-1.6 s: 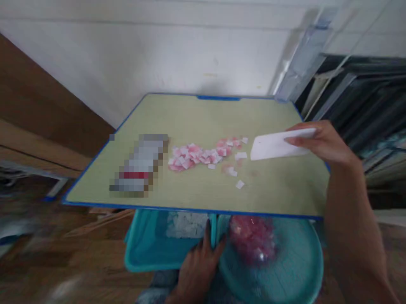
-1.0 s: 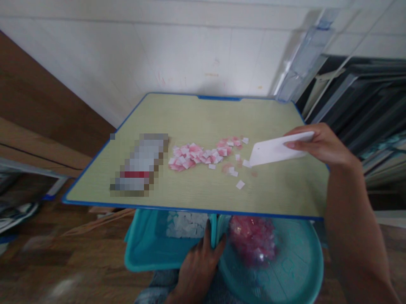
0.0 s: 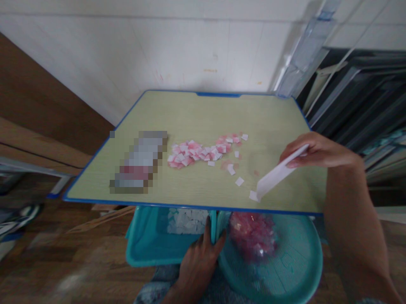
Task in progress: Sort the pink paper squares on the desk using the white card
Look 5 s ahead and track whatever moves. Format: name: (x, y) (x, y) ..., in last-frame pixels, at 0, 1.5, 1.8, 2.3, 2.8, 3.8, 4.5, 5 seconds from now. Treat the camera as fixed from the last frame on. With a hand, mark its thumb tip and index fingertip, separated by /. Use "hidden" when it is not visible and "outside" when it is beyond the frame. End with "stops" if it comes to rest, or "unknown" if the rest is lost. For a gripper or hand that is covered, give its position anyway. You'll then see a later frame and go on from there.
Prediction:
white plastic card: (280, 173) (221, 174) (219, 181) (252, 150) (261, 157) (214, 184) (262, 152) (263, 153)
white paper square: (253, 196) (190, 200) (187, 209) hidden hidden hidden hidden hidden
white paper square: (239, 182) (239, 182) (239, 182) (239, 182) (233, 184) (181, 209) hidden hidden
right hand: (289, 167)/(282, 166) (226, 166)/(224, 163) (223, 173)/(220, 170) (257, 144)/(259, 140) (262, 150)/(263, 148) (218, 178)/(217, 177) (264, 144)/(267, 142) (263, 144)/(265, 142)

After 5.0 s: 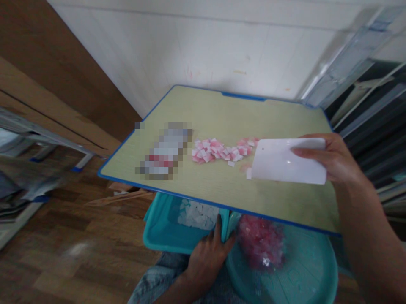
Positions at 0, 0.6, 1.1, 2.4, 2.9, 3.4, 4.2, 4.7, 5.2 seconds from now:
white plastic card: (289, 160) (276, 169) (246, 171) (259, 170) (252, 166) (234, 184) (254, 170) (253, 190) (294, 163)
white paper square: (249, 175) (242, 187) (214, 183) (197, 200) (197, 200) (197, 201) hidden hidden hidden
white paper square: (249, 171) (236, 182) (224, 191) (223, 191) (220, 173) (202, 202) hidden hidden hidden
right hand: (291, 152)/(293, 151) (278, 161)/(281, 161) (253, 165)/(250, 162) (266, 162)/(263, 159) (257, 164)/(252, 159) (242, 180)/(235, 176) (261, 172)/(254, 167) (273, 187)/(264, 192) (318, 162)/(304, 160)

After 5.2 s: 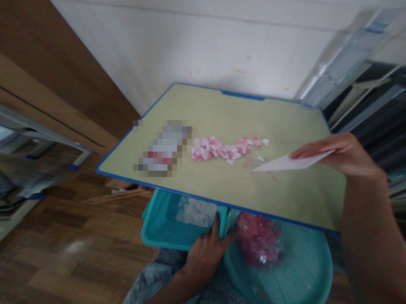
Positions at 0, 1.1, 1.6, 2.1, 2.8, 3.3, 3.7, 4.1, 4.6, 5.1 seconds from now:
white plastic card: (292, 161) (300, 156) (272, 169) (246, 173) (261, 157) (260, 159) (259, 169) (234, 192) (238, 190) (250, 169)
white paper square: (260, 158) (270, 173) (244, 185) (211, 188) hidden hidden hidden hidden hidden hidden
white paper square: (230, 161) (230, 161) (230, 161) (230, 161) (230, 161) (229, 161) (227, 178) (203, 201) (198, 211) hidden
translucent pink square: (275, 178) (283, 198) stops
right hand: (314, 160)/(301, 158) (313, 156)/(306, 154) (285, 169)/(275, 168) (255, 178)/(239, 174) (271, 162)/(261, 157) (272, 163)/(261, 160) (270, 172)/(260, 169) (244, 199)/(228, 196) (248, 194)/(234, 191) (263, 172)/(249, 169)

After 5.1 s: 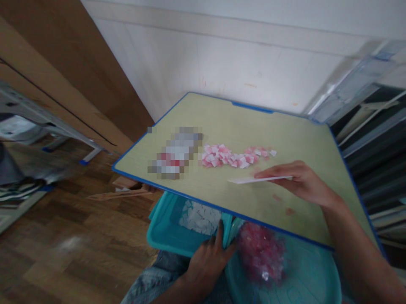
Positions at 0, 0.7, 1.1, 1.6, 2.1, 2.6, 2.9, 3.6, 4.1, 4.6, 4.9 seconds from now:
white plastic card: (259, 179) (289, 162) (300, 157) (300, 159) (296, 162) (290, 162) (287, 168) (284, 172) (283, 176) (261, 190) (288, 197)
translucent pink square: (256, 175) (256, 175) (256, 175) (256, 175) (256, 175) (256, 175) (256, 175) (255, 183) (256, 192) (263, 196) (267, 199)
translucent pink square: hidden hidden hidden (267, 164) (268, 173) (268, 179) (268, 179) (268, 179) (267, 187) hidden hidden
right hand: (272, 184)/(258, 179) (299, 167)/(294, 162) (310, 160)/(306, 156) (310, 163)/(306, 159) (305, 164)/(300, 160) (300, 165)/(293, 162) (298, 170)/(289, 168) (296, 175)/(286, 171) (293, 177)/(282, 173) (282, 193)/(267, 194) (311, 194)/(296, 195)

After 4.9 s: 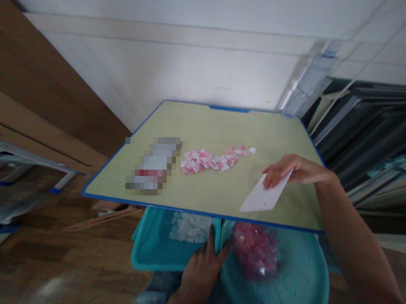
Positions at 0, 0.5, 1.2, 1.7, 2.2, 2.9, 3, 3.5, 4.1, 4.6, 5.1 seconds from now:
white plastic card: (266, 192) (269, 170) (266, 156) (268, 159) (272, 157) (267, 156) (269, 160) (270, 167) (270, 167) (258, 173) (248, 178)
white paper square: hidden hidden hidden hidden hidden hidden (237, 173) (234, 177) (233, 177) (233, 177) (221, 182)
translucent pink square: (249, 197) (256, 201) stops
translucent pink square: hidden hidden hidden hidden (239, 175) (241, 178) (241, 178) (241, 182) (240, 188) stops
right hand: (285, 186)/(274, 189) (279, 169)/(270, 167) (275, 159)/(264, 157) (275, 163)/(266, 161) (280, 162)/(272, 158) (275, 161)/(266, 158) (277, 163)/(271, 160) (279, 167)/(272, 163) (280, 168)/(270, 165) (278, 173)/(263, 173) (270, 185)/(253, 183)

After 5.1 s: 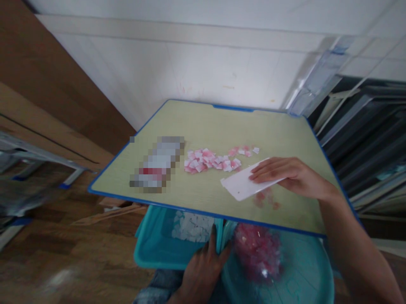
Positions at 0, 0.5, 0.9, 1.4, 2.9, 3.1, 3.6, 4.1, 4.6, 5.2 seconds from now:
white plastic card: (251, 179) (269, 167) (268, 164) (267, 171) (266, 173) (268, 164) (270, 173) (264, 167) (264, 169) (265, 171)
right hand: (274, 187)/(256, 184) (282, 169)/(271, 167) (280, 168)/(269, 165) (279, 171)/(269, 169) (282, 174)/(269, 173) (282, 169)/(269, 165) (284, 174)/(272, 173) (276, 170)/(264, 168) (277, 171)/(266, 169) (278, 173)/(268, 171)

